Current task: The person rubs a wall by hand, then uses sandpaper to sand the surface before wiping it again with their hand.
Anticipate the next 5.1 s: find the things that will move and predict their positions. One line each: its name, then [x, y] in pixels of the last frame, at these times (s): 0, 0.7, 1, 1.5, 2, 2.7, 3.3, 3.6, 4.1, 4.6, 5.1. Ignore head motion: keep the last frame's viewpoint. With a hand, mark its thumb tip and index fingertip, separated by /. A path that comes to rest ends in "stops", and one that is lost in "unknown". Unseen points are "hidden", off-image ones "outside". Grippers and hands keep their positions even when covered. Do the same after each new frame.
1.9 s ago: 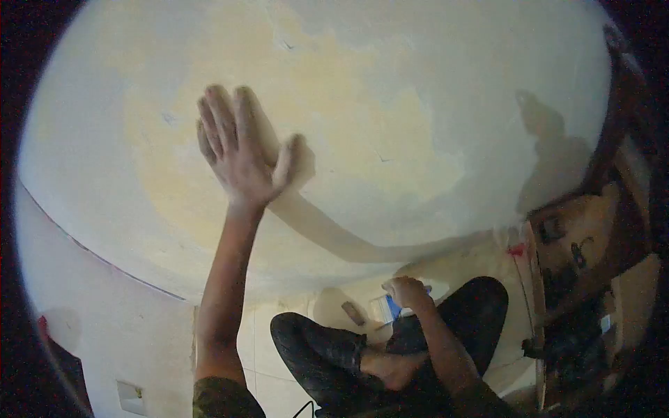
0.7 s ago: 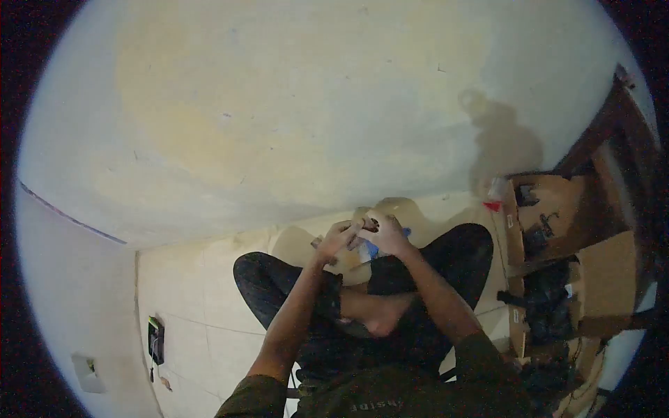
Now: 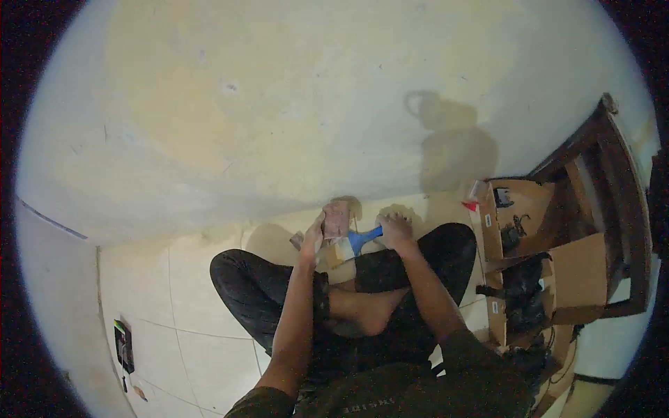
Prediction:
folded reddish-brown sandpaper: [336, 219] [323, 210] [323, 211] [337, 213] [346, 205] [310, 207] [315, 201] [347, 209] [343, 223] [337, 231] [309, 220]
blue-handled paintbrush: [356, 241] [379, 212] [387, 235] [366, 256] [373, 246] [345, 241] [352, 230] [358, 271] [357, 300] [354, 294] [344, 265]
left hand: [322, 212]/[336, 213] [319, 215]/[324, 205] [319, 216]/[324, 205] [335, 218]/[334, 206] [334, 212]/[339, 206] [301, 202]/[318, 193] [308, 226]/[327, 201] [335, 227]/[326, 196] [340, 247]/[296, 203] [320, 247]/[317, 218] [319, 233]/[310, 207]
right hand: [379, 240]/[381, 223] [402, 182]/[394, 184] [382, 195]/[370, 205] [348, 218]/[350, 237] [352, 207]/[346, 218] [332, 237]/[334, 220] [344, 229]/[354, 212] [377, 231]/[356, 232] [375, 260]/[352, 254] [348, 256]/[357, 238] [329, 262]/[343, 228]

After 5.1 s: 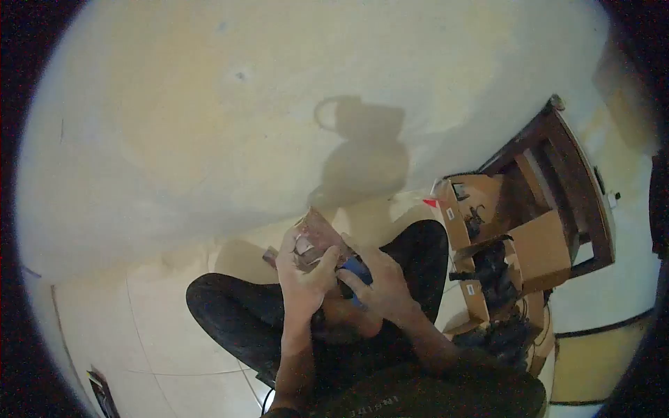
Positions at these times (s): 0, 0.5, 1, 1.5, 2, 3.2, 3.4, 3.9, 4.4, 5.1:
folded reddish-brown sandpaper: [319, 237] [332, 237] [340, 241] [341, 245] [341, 250] [423, 102] [398, 127] [403, 109] [403, 111] [397, 103]
blue-handled paintbrush: [356, 276] [374, 301] [383, 301] [382, 301] [376, 294] [407, 154] [389, 168] [395, 153] [395, 152] [391, 147]
left hand: [338, 248]/[321, 224] [355, 249]/[339, 230] [347, 252]/[346, 233] [350, 263]/[356, 254] [347, 271]/[353, 257] outside [306, 1]/outside [317, 8]/outside [307, 17]/outside [309, 28]/outside
right hand: [342, 275]/[350, 240] [358, 268]/[344, 257] [375, 257]/[345, 265] [377, 258]/[349, 264] [395, 285]/[353, 260] [408, 137]/[427, 119] [386, 150]/[404, 132] [386, 142]/[406, 123] [391, 136]/[410, 118] [385, 131]/[404, 114]

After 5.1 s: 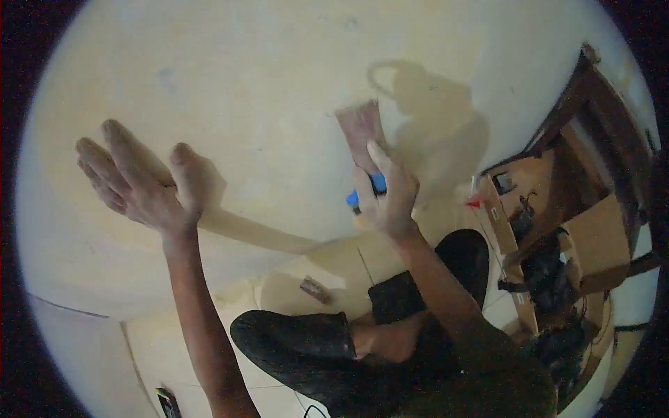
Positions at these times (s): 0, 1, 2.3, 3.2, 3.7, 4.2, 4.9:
folded reddish-brown sandpaper: [362, 132] [334, 122] [319, 148] [317, 156] [328, 175] [323, 147] [331, 161]
blue-handled paintbrush: [366, 191] [353, 182] [332, 207] [326, 215] [335, 225] [320, 209] [329, 214]
left hand: [181, 140]/[110, 119] [181, 126]/[122, 108] [181, 136]/[116, 117] [181, 136]/[113, 118] [184, 137]/[112, 115] stops
right hand: [359, 170]/[370, 146] [342, 165]/[343, 138] [327, 192]/[328, 165] [317, 199]/[322, 173] [325, 204]/[328, 179] [308, 194]/[324, 169] [320, 192]/[333, 170]

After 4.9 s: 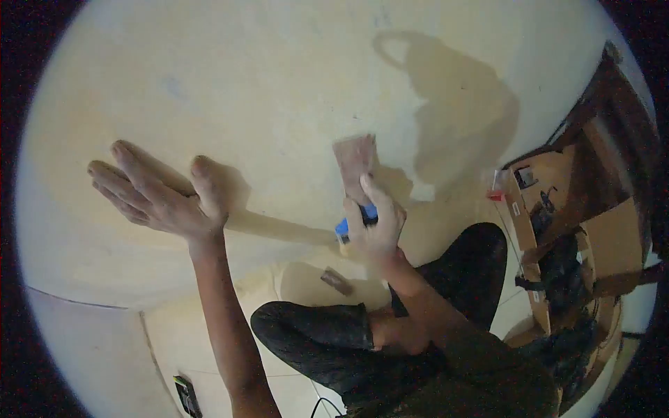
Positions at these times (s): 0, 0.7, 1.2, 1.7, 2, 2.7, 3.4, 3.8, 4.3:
folded reddish-brown sandpaper: [356, 165] [367, 172] [376, 129] [383, 153] [384, 154] [378, 141] [374, 144] [374, 141] [402, 168]
blue-handled paintbrush: [355, 220] [369, 222] [377, 193] [385, 209] [389, 210] [380, 204] [376, 208] [380, 209] [404, 220]
right hand: [345, 197]/[359, 175] [356, 199]/[368, 176] [366, 179]/[379, 151] [378, 187]/[392, 163] [381, 188]/[392, 166] [367, 190]/[383, 161] [362, 192]/[378, 164] [365, 187]/[381, 156] [396, 195]/[409, 175]

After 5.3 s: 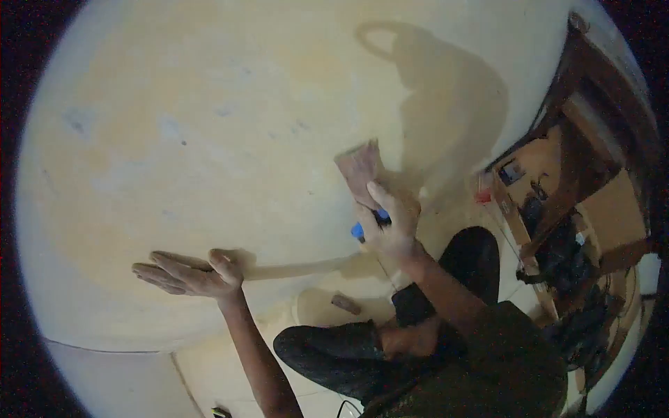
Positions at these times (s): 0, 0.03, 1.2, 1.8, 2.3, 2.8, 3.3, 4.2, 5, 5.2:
folded reddish-brown sandpaper: [361, 171] [366, 177] [379, 196] [375, 180] [369, 195] [366, 177] [357, 206] [350, 205] [353, 207] [354, 199]
blue-handled paintbrush: [368, 224] [373, 228] [386, 241] [381, 231] [376, 242] [370, 227] [368, 248] [362, 248] [363, 249] [362, 242]
right hand: [361, 205]/[367, 185] [365, 210]/[371, 191] [377, 217]/[386, 202] [372, 212]/[384, 191] [364, 220]/[373, 201] [360, 206]/[371, 186] [358, 230]/[363, 216] [351, 230]/[355, 214] [352, 234]/[358, 217] [354, 221]/[359, 206]

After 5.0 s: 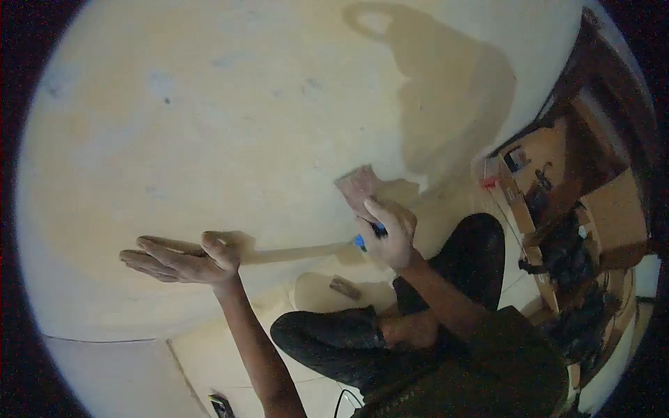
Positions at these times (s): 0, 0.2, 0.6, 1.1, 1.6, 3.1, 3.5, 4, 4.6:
folded reddish-brown sandpaper: [359, 190] [359, 181] [364, 195] [352, 180] [371, 187] [365, 199] [365, 202] [372, 176] [365, 195]
blue-handled paintbrush: [369, 235] [369, 228] [372, 238] [366, 231] [376, 231] [376, 247] [377, 246] [373, 221] [370, 237]
right hand: [357, 219]/[364, 201] [359, 205]/[366, 189] [360, 219]/[368, 202] [356, 217]/[362, 195] [365, 213]/[374, 196] [361, 234]/[368, 209] [366, 224]/[370, 208] [366, 209]/[377, 193] [362, 217]/[367, 204]

